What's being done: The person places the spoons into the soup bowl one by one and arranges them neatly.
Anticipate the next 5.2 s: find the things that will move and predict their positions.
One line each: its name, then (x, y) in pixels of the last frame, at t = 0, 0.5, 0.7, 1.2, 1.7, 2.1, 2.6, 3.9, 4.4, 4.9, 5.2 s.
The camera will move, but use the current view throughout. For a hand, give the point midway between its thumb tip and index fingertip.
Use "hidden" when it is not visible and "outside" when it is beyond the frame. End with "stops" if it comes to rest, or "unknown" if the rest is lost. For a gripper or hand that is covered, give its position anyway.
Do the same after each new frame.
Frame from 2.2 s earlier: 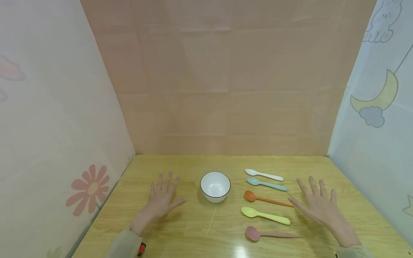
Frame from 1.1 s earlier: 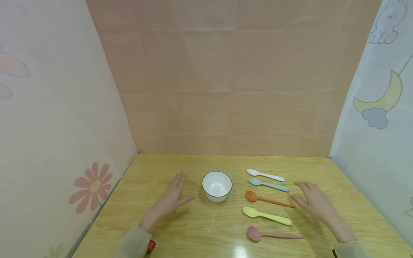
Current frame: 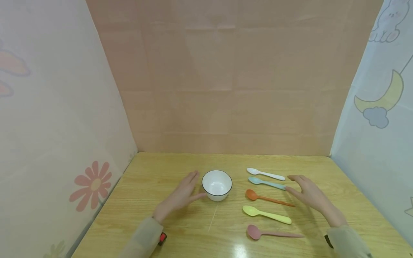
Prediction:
right hand: (292, 184) (287, 183) (286, 182) (285, 181) (283, 178) (280, 176) (279, 177) (282, 179) stops

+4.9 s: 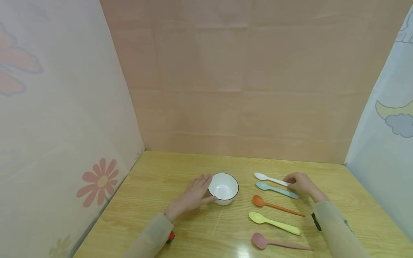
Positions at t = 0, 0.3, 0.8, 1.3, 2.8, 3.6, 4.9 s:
white plastic spoon: (273, 180) (273, 180) (274, 180) (273, 179) (261, 173) (252, 175) (239, 182)
right hand: (291, 186) (290, 187) (292, 188) (292, 188) (280, 178) (270, 177) (260, 182)

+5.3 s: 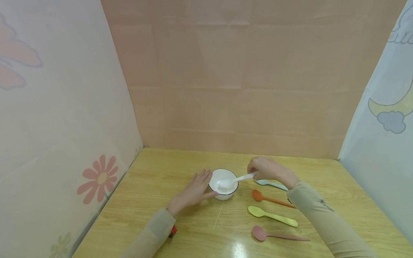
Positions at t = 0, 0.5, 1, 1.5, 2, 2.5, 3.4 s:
right hand: (257, 178) (255, 179) (251, 179) (250, 180) (254, 179) (259, 177) (272, 177)

